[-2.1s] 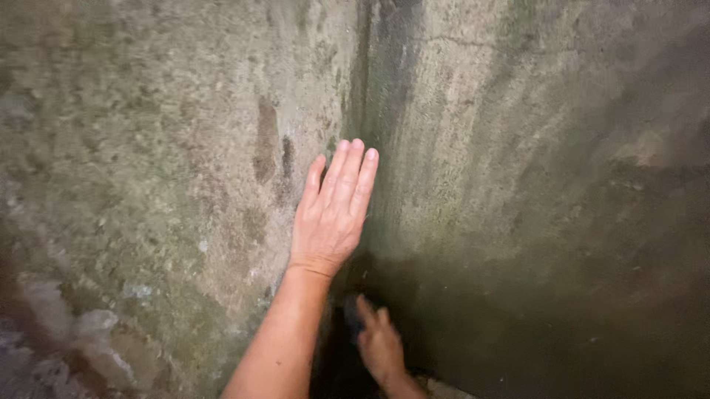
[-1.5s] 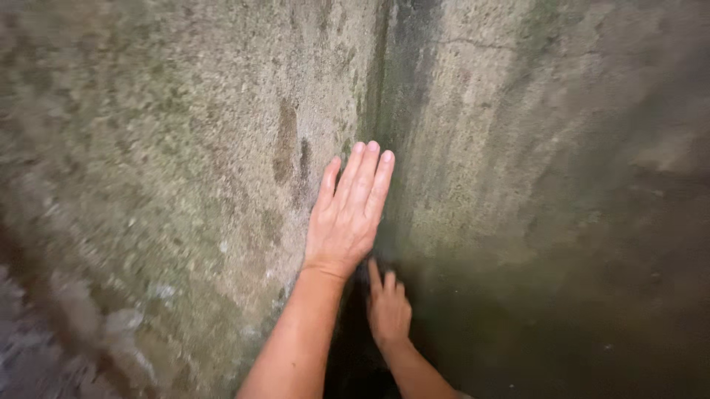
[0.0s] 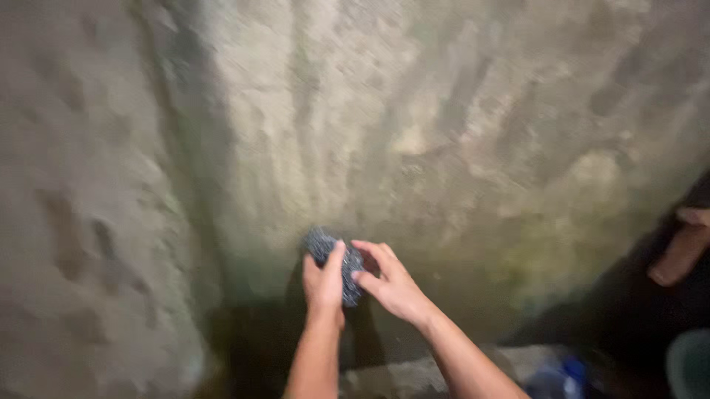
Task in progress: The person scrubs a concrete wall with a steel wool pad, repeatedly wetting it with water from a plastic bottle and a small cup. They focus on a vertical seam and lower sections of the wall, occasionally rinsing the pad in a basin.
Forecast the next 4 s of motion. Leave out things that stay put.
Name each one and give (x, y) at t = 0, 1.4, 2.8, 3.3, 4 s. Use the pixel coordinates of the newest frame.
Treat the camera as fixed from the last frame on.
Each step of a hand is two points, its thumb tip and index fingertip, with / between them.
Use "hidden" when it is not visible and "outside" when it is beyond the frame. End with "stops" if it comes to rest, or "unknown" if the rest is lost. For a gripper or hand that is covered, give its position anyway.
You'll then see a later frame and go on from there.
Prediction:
steel wool scouring pad: (335, 266) (651, 301) (641, 293) (539, 246) (248, 301)
gray-green plastic water dipper: hidden outside outside (611, 259) (364, 381)
left hand: (342, 242)/(331, 246) (674, 296)/(647, 284) (668, 282)/(635, 272) (567, 237)/(512, 221) (264, 273)/(231, 275)
right hand: (358, 275)/(356, 242) outside outside (680, 316)/(678, 293) (393, 288)/(385, 252)

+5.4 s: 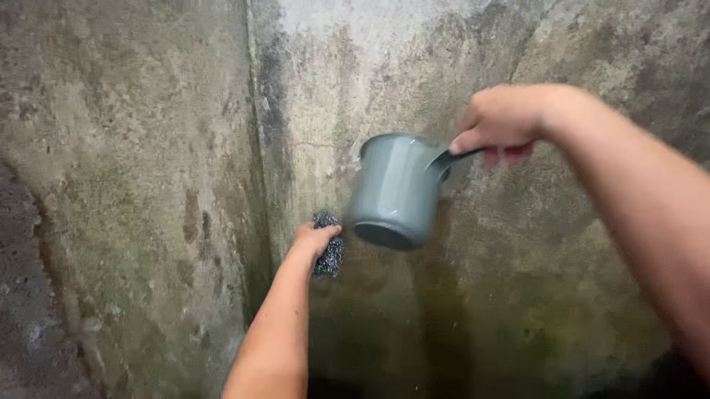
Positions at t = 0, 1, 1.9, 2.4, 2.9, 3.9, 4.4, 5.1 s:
steel wool scouring pad: (327, 244) (305, 283) (408, 354) (471, 362) (436, 342) (334, 287) (305, 232) (320, 271)
gray-green plastic water dipper: (396, 192) (345, 289) (503, 342) outside hidden hidden hidden hidden
left hand: (338, 234)/(329, 236) (315, 273)/(305, 279) (416, 337)/(414, 340) (482, 345)/(478, 345) (444, 325)/(442, 327) (335, 272)/(335, 260) (306, 268)/(288, 254) (301, 282)/(291, 254)
right hand: (452, 153)/(470, 162) (333, 230)/(331, 227) (539, 341)/(546, 324) outside (548, 385)/(555, 343) (326, 307)/(324, 254) (311, 254)/(296, 219) (330, 288)/(311, 265)

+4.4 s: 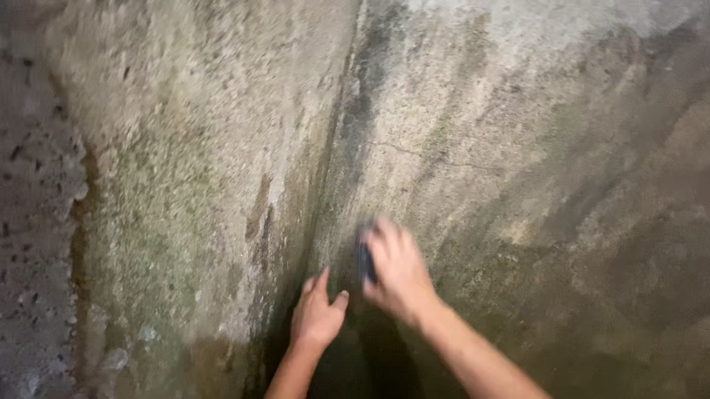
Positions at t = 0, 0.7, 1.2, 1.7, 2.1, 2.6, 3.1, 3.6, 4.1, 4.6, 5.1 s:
steel wool scouring pad: (371, 253) (367, 304) (367, 282) (424, 180) (404, 306) (428, 254) (466, 196) (431, 325) (456, 293) (514, 206) (469, 329)
left hand: (345, 293)/(322, 266) (334, 309)/(327, 268) (339, 301)/(332, 256) (350, 267)/(351, 224) (371, 277)/(364, 223) (398, 275)/(390, 211) (407, 280)/(398, 214) (411, 284)/(403, 216) (417, 286)/(402, 219) (441, 282)/(449, 218) (440, 286)/(447, 222)
right hand: (369, 284)/(364, 233) (374, 328)/(359, 293) (374, 298)/(362, 266) (412, 218)/(424, 173) (408, 337)/(397, 292) (422, 285)/(426, 242) (451, 233)/(470, 188) (441, 352)/(434, 311) (456, 317)/(462, 275) (492, 247)/(517, 201) (464, 363)/(471, 315)

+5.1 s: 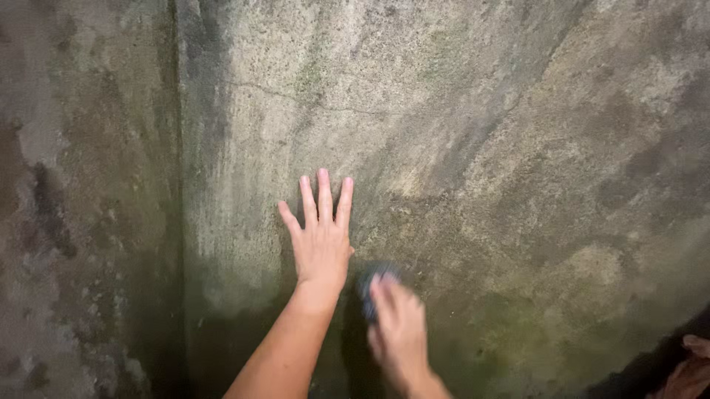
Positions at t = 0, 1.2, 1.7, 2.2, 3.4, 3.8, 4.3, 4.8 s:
steel wool scouring pad: (380, 292) (335, 121) (293, 110) (277, 255) (193, 172) (201, 204) (158, 135) (187, 251)
left hand: (350, 250)/(344, 178) (287, 232)/(255, 164) (257, 233)/(220, 166) (203, 222)/(193, 157) (163, 281)/(150, 226) (159, 288)/(149, 241) (166, 317)/(148, 275) (162, 183)/(161, 135)
right hand: (379, 327)/(379, 277) (329, 174)/(326, 111) (294, 172)/(288, 96) (281, 289)/(265, 239) (207, 215)/(194, 159) (205, 233)/(190, 194) (172, 184)/(177, 120) (174, 255)/(177, 215)

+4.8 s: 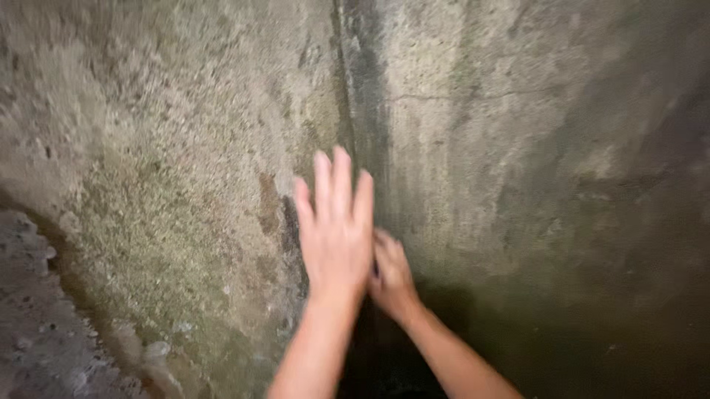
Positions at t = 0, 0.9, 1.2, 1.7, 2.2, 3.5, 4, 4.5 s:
steel wool scouring pad: (375, 260) (379, 212) (373, 300) (363, 240) (391, 274) (399, 301) (406, 251) (401, 231)
left hand: (364, 210)/(362, 173) (350, 187)/(346, 132) (343, 186)/(342, 136) (337, 241)/(347, 190) (354, 239)/(348, 190) (358, 250)/(360, 199) (365, 249)/(363, 198) (363, 253)/(360, 201)
right hand: (366, 262)/(367, 229) (381, 240)/(392, 191) (370, 326)/(371, 282) (364, 275)/(374, 227) (392, 298)/(398, 257) (401, 318)/(400, 283) (400, 276)/(400, 244) (400, 258)/(405, 221)

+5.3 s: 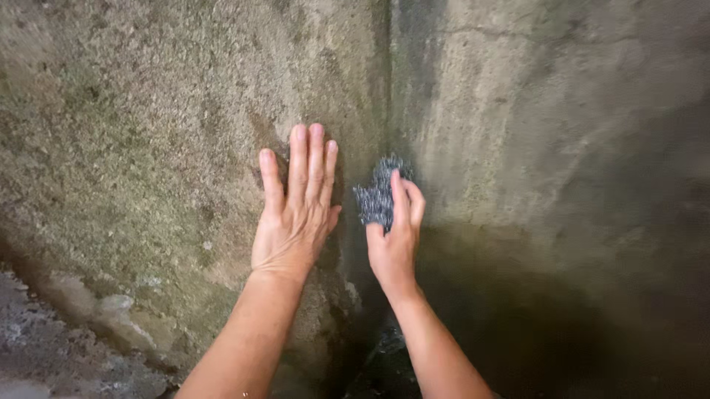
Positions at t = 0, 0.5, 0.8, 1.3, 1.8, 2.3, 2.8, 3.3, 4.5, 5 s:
steel wool scouring pad: (380, 193) (374, 289) (364, 221) (375, 265) (366, 340) (362, 248) (401, 153) (393, 295) (405, 265) (466, 261)
left hand: (335, 210)/(331, 139) (329, 208)/(324, 139) (334, 217)/(335, 153) (333, 217)/(329, 159) (322, 211)/(325, 155) (323, 213)/(327, 155) (319, 211)/(324, 153) (309, 210)/(317, 150) (365, 252)/(364, 208) (394, 181)/(400, 133)
right hand: (379, 235)/(395, 187) (379, 304)/(386, 268) (363, 252)/(378, 209) (375, 290)/(387, 249) (370, 355)/(370, 314) (358, 272)/(369, 232) (393, 196)/(402, 153) (405, 326)/(390, 287) (415, 278)/(411, 246) (477, 271)/(498, 248)

